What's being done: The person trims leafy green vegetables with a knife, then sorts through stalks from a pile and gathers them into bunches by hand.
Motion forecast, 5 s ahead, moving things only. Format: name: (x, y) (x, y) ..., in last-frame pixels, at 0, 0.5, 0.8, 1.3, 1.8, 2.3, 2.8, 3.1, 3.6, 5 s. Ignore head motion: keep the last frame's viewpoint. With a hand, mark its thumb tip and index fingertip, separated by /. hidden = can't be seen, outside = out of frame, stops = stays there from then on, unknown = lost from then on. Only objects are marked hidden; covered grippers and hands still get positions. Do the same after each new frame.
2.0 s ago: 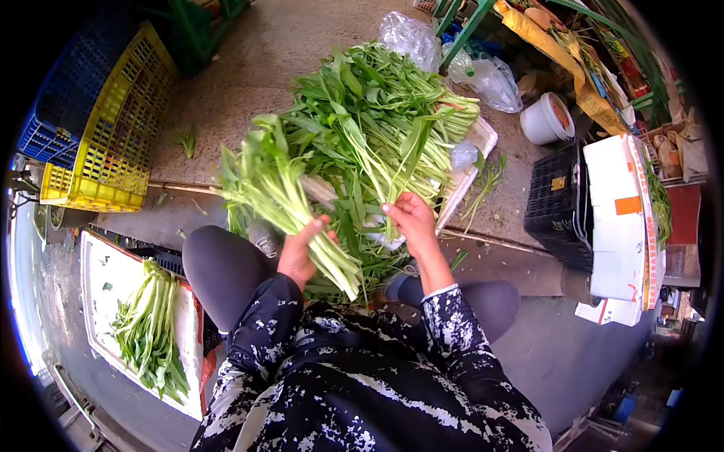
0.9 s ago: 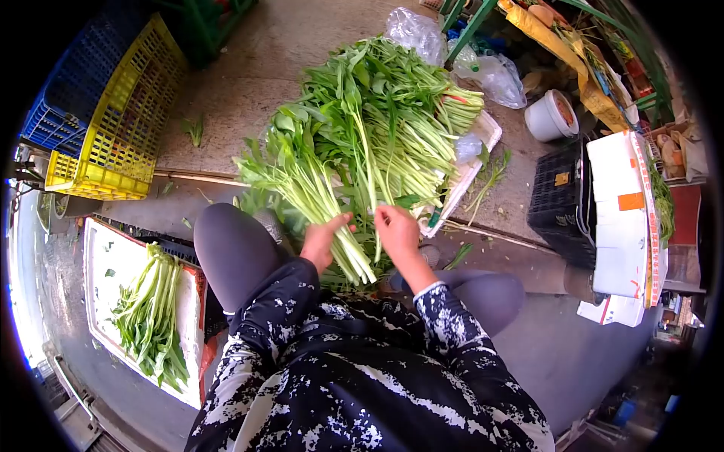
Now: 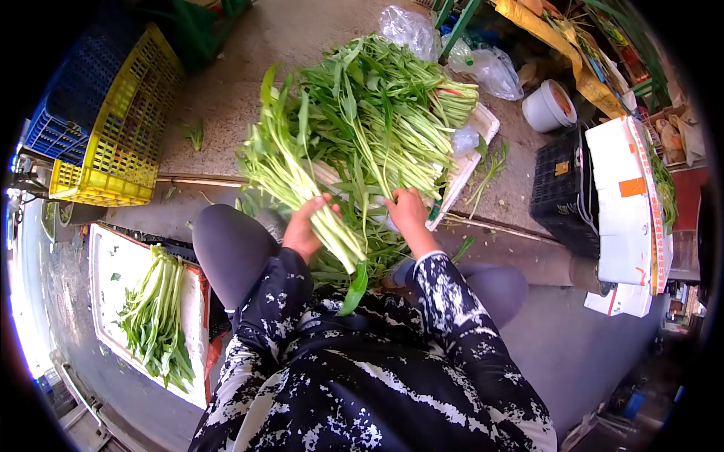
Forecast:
large bunch of water spinach: (296, 186) (318, 187) (292, 184) (245, 160) (276, 169) (307, 184) (312, 186) (307, 185) (309, 184) (314, 199)
left hand: (322, 200)/(325, 195) (343, 219)/(343, 209) (317, 192)/(319, 187) (269, 199)/(278, 170) (298, 193)/(302, 174) (343, 212)/(344, 195) (345, 212)/(349, 200) (341, 212)/(341, 201) (344, 215)/(342, 200) (332, 230)/(337, 211)
right hand: (390, 199)/(397, 196) (359, 241)/(359, 236) (377, 298)/(386, 296) (429, 151)/(432, 140) (424, 181)/(419, 174) (387, 211)/(387, 206) (362, 215)/(363, 214) (368, 235)/(371, 233) (364, 230)/(365, 234) (359, 270)/(358, 271)

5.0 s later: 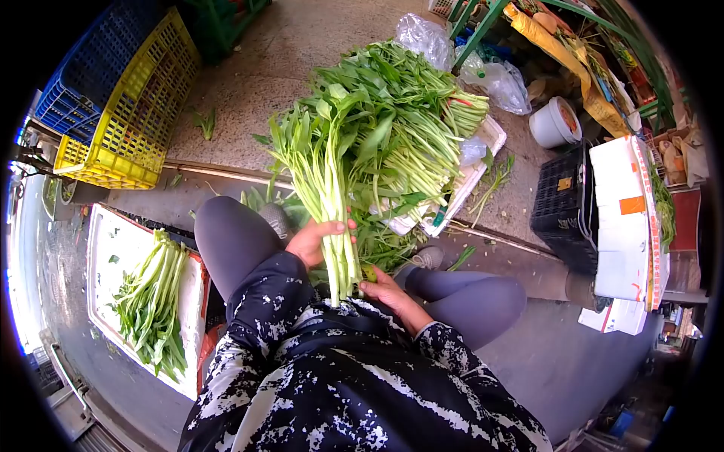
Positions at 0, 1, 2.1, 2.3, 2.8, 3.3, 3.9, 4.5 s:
large bunch of water spinach: (326, 194) (327, 203) (337, 175) (336, 172) (348, 167) (359, 158) (359, 181) (362, 182)
left hand: (343, 226)/(348, 209) (347, 232)/(351, 215) (365, 240)/(364, 218) (364, 247)/(366, 226) (373, 239)/(375, 219) (382, 202)/(384, 188) (352, 188)/(372, 189) (344, 192)/(358, 196)
right hand: (364, 269)/(362, 271) (359, 263)/(359, 269) (369, 107)/(371, 99) (412, 71)/(412, 78) (381, 156)/(384, 149) (412, 195)/(413, 195) (399, 186)/(395, 185) (405, 202)/(402, 198)

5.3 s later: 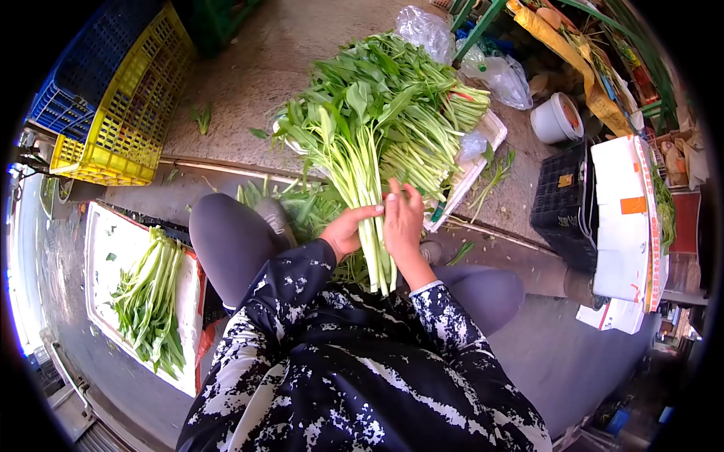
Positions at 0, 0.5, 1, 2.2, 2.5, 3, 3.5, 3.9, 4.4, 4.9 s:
large bunch of water spinach: (360, 186) (368, 159) (383, 174) (414, 130) (413, 115) (418, 133) (414, 142) (438, 145) (456, 152) (354, 123)
small knife with teal handle: (439, 209) (439, 209) (439, 209) (449, 198) (481, 202) (457, 186) (447, 209) (473, 230) (432, 236) (435, 215)
left hand: (380, 207)/(389, 203) (394, 196)/(404, 167) (394, 170)/(396, 160) (427, 150)/(417, 129) (433, 110)/(423, 100) (440, 118)/(439, 115) (447, 141)/(442, 138) (459, 158)/(447, 142) (466, 171)/(453, 141) (403, 160)/(397, 132)
right hand: (387, 199)/(390, 190) (402, 244)/(425, 202) (485, 239)/(469, 213) (438, 205)/(448, 205) (462, 199)/(466, 201) (454, 190)/(450, 173) (453, 198)/(445, 194) (484, 214)/(468, 190) (438, 222)/(431, 210) (456, 189)/(465, 187)

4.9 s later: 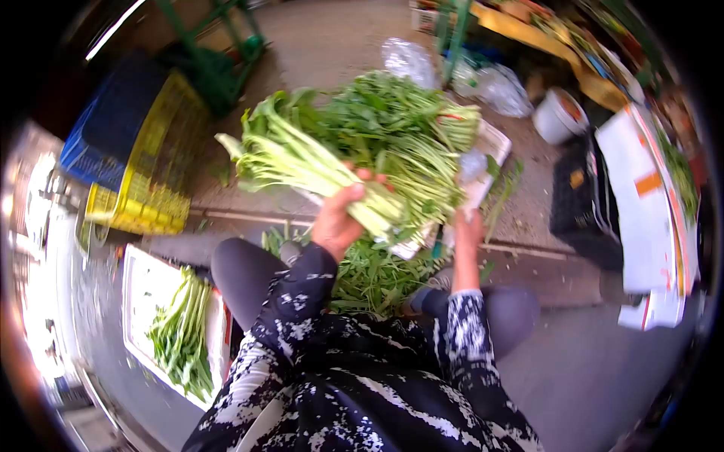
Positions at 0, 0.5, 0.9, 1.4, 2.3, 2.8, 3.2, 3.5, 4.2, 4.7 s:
large bunch of water spinach: (308, 167) (194, 199) (116, 297) (173, 316) (173, 322) (162, 324) (164, 311) (170, 315) stops
small bunch of water spinach: hidden hidden hidden hidden hidden hidden hidden hidden (353, 193) (373, 224)
left hand: (364, 191)/(359, 166) (262, 206)/(253, 175) (127, 278)/(125, 266) (197, 321)/(204, 314) (182, 314)/(187, 300) (165, 303)/(171, 290) (173, 304)/(188, 290) (188, 310)/(195, 300) (344, 227)/(351, 226) (374, 249)/(377, 246)
right hand: (456, 210)/(468, 206) (281, 223)/(266, 179) (150, 286)/(142, 270) (180, 278)/(177, 270) (175, 307)/(169, 285) (151, 315)/(149, 288) (138, 284)/(138, 256) (252, 194)/(258, 187) (363, 236)/(363, 230) (384, 243)/(374, 245)

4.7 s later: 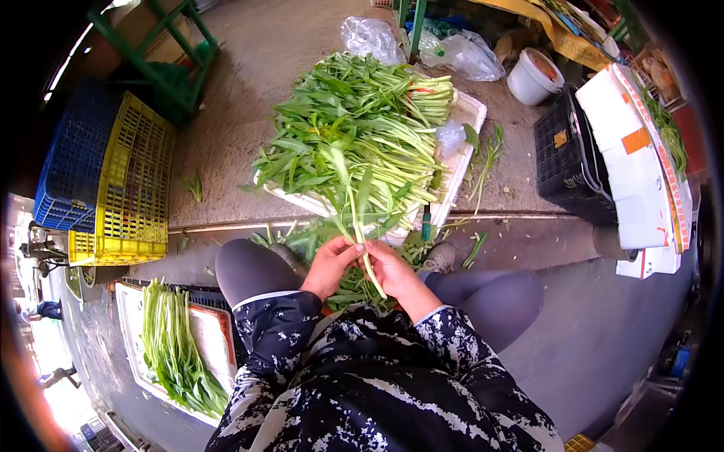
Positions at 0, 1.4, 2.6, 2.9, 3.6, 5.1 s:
small bunch of water spinach: (355, 220) (281, 232) (301, 244) (306, 241) (272, 238) (264, 227)
left hand: (361, 247)/(364, 244) (270, 222)/(280, 217) (318, 238)/(318, 234) (325, 242)/(328, 238) (283, 231)/(282, 230) (277, 236)/(273, 229)
right hand: (370, 240)/(360, 242) (394, 202)/(400, 196) (351, 269)/(346, 250) (328, 236)/(328, 235) (366, 211)/(380, 199) (359, 300)/(371, 292)

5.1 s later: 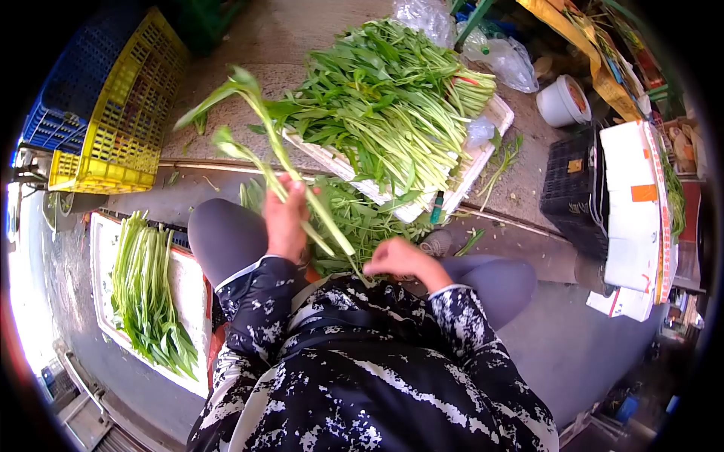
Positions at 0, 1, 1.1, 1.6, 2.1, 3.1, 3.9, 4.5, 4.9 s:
small bunch of water spinach: (285, 172) (309, 192) (313, 194) (316, 203) (308, 197) (301, 194) (298, 183) (312, 194) (329, 202)
single water spinach stalk: hidden (361, 179) (345, 191) (340, 173) (499, 179) (505, 178) stops
left hand: (298, 185)/(293, 176) (344, 204)/(334, 203) (354, 214)/(340, 209) (340, 212)/(336, 207) (334, 202)/(327, 202) (329, 198)/(326, 197) (332, 198)/(326, 188) (336, 203)/(334, 196) (360, 220)/(352, 208)
right hand: (366, 270)/(377, 264) (368, 232)/(378, 224) (364, 238)/(373, 230) (343, 223)/(345, 215) (484, 183)/(488, 180) (402, 188)/(407, 184) (412, 212)/(417, 205) (423, 212)/(416, 211) (378, 235)/(374, 234)

